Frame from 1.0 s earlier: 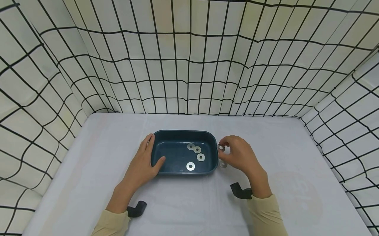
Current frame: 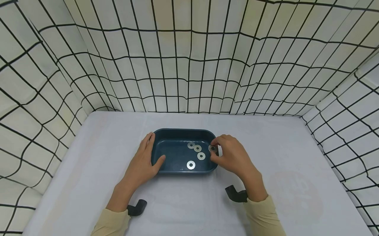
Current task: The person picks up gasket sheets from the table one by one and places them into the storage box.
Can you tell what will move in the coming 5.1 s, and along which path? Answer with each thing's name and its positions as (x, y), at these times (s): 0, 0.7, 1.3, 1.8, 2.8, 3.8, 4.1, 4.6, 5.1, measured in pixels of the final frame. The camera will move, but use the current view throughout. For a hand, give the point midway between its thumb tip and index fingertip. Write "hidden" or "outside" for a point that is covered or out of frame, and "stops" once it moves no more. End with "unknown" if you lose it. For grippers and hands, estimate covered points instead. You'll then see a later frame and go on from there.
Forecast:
silver metal ring gasket: (212, 149) (205, 156) (204, 168) stops
silver metal ring gasket: (224, 163) (224, 163) (224, 163) (224, 163) (224, 162) hidden hidden (225, 161) (225, 154)
right hand: (205, 149) (197, 157) (210, 148) (214, 149) (217, 162) (217, 165) (218, 166) (217, 163) (217, 155)

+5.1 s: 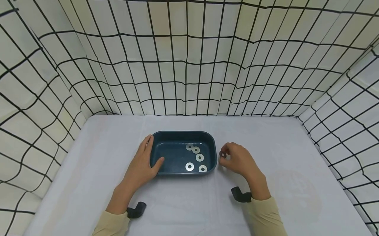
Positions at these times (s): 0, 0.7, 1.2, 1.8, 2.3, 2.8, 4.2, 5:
silver metal ring gasket: (223, 155) (225, 151) (225, 150) (223, 149) (219, 149) (214, 150) (195, 150) (192, 157)
right hand: (215, 156) (216, 153) (217, 151) (215, 150) (210, 149) (206, 150) (187, 151) (196, 145)

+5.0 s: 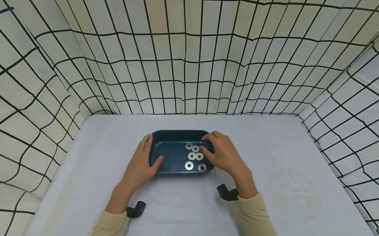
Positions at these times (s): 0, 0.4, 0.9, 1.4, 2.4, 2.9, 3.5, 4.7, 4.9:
right hand: (195, 144) (203, 142) (215, 143) (222, 151) (227, 160) (228, 160) (230, 162) (224, 157) (221, 156)

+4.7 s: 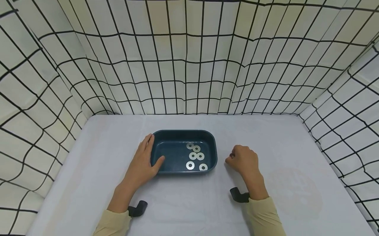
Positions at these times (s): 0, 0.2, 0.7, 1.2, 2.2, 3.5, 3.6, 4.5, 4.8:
silver metal ring gasket: (232, 155) (230, 155) (224, 153) (223, 150) (216, 144) (192, 145) (191, 145) (183, 156) (183, 156)
right hand: (225, 157) (222, 156) (215, 153) (214, 150) (207, 144) (183, 146) (182, 147) (191, 143) (200, 144)

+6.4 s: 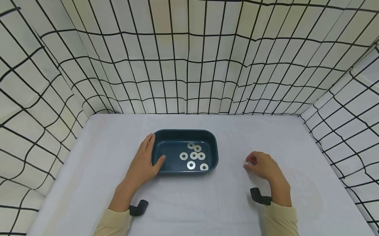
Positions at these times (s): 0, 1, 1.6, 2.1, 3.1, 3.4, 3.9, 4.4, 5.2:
silver metal ring gasket: (246, 163) (244, 163) (242, 163) (240, 159) (238, 150) (232, 148) (221, 146) (209, 145) (191, 151)
right hand: (238, 164) (236, 165) (234, 165) (235, 166) (229, 151) (223, 148) (212, 146) (202, 146) (184, 151)

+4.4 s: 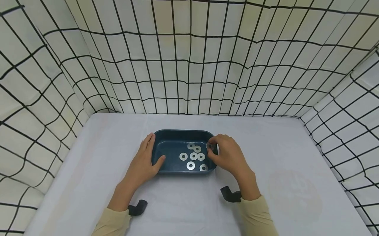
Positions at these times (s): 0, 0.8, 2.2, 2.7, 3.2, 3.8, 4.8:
silver metal ring gasket: (210, 146) (191, 151) (182, 168) stops
right hand: (202, 147) (184, 151) (185, 146) (190, 143) (196, 141) (197, 141) (202, 140)

